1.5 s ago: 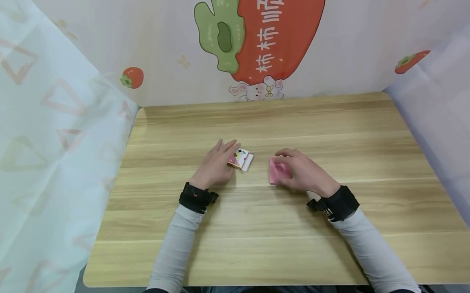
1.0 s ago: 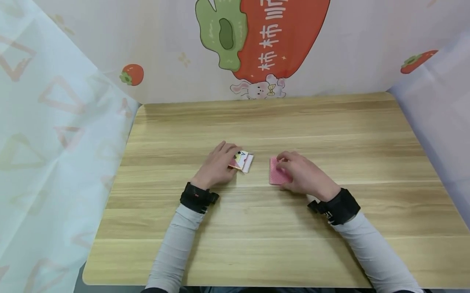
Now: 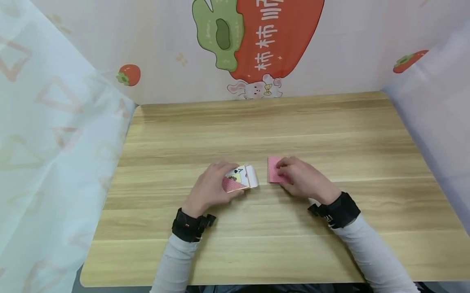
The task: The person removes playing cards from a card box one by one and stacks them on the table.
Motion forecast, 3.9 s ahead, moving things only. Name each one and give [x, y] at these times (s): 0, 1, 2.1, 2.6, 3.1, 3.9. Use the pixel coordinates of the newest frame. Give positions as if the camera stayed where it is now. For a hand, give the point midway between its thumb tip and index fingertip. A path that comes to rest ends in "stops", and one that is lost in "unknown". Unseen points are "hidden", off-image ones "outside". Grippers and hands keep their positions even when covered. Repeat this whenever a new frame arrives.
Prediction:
playing card box: [238, 179] [240, 185] [242, 189] [248, 191] [246, 191] [242, 187]
pink-backed playing card: hidden hidden hidden hidden [262, 186] [265, 177]
left hand: [237, 182] [240, 187] [245, 192] [250, 194] [247, 192] [242, 190]
right hand: [277, 181] [270, 178] [253, 188] [257, 189] [260, 188] [274, 174]

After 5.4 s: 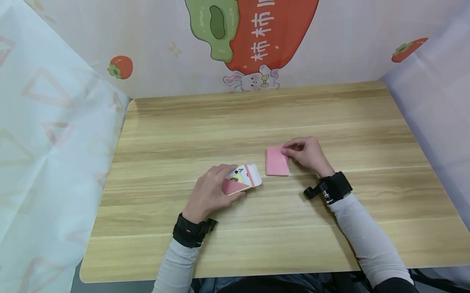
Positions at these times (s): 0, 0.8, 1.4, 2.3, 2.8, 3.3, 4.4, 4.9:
playing card box: [238, 180] [240, 185] [243, 189] [241, 185] [236, 180] stops
pink-backed playing card: hidden hidden hidden [256, 181] [265, 169] [281, 161] [278, 163] [276, 161]
left hand: [237, 182] [239, 187] [246, 192] [241, 187] [236, 183] stops
right hand: [280, 150] [265, 171] [252, 190] [254, 185] [274, 167] [286, 150] [282, 152] [281, 153]

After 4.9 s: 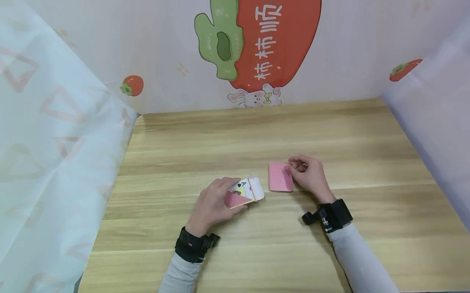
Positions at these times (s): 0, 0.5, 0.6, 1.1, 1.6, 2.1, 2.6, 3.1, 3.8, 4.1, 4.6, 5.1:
pink-backed playing card: hidden hidden hidden hidden [257, 195] [261, 188] [279, 175] [286, 172] [281, 176] stops
left hand: [239, 196] [242, 201] [243, 201] [245, 204] [242, 202] stops
right hand: [284, 166] [252, 198] [252, 199] [254, 202] [258, 197] [269, 189] [286, 169] [290, 161] [285, 165] [287, 165] [287, 167] [280, 170]

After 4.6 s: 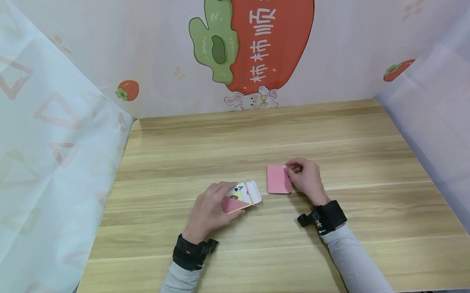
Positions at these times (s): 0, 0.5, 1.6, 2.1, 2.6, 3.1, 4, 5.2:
pink-backed playing card: hidden hidden hidden hidden [257, 196] [275, 177] [279, 179] [279, 174]
right hand: [284, 168] [278, 172] [251, 203] [249, 202] [259, 194] [283, 173] [282, 166] [257, 191]

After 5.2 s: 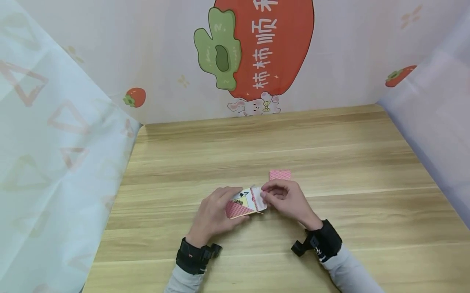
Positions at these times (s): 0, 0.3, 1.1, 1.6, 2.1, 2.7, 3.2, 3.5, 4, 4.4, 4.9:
pink-backed playing card: hidden hidden hidden [260, 198] [268, 190] [285, 180] [281, 183] stops
right hand: [259, 195] [254, 202] [253, 205] [261, 198] [277, 185] [288, 169] [284, 172] [284, 172] [284, 172] [278, 177] [259, 200]

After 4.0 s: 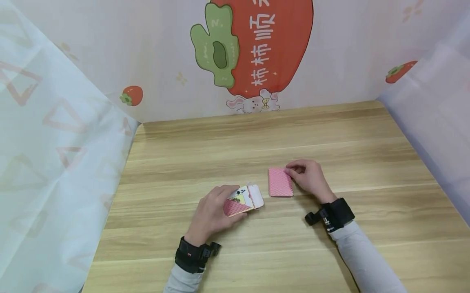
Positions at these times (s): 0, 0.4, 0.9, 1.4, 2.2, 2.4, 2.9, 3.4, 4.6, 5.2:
pink-backed playing card: hidden hidden hidden hidden [257, 200] [259, 197] [267, 187] [280, 186] [280, 181] [281, 181]
right hand: [284, 170] [277, 175] [258, 199] [255, 207] [257, 205] [261, 201] [277, 188] [286, 179] [285, 172] [285, 174]

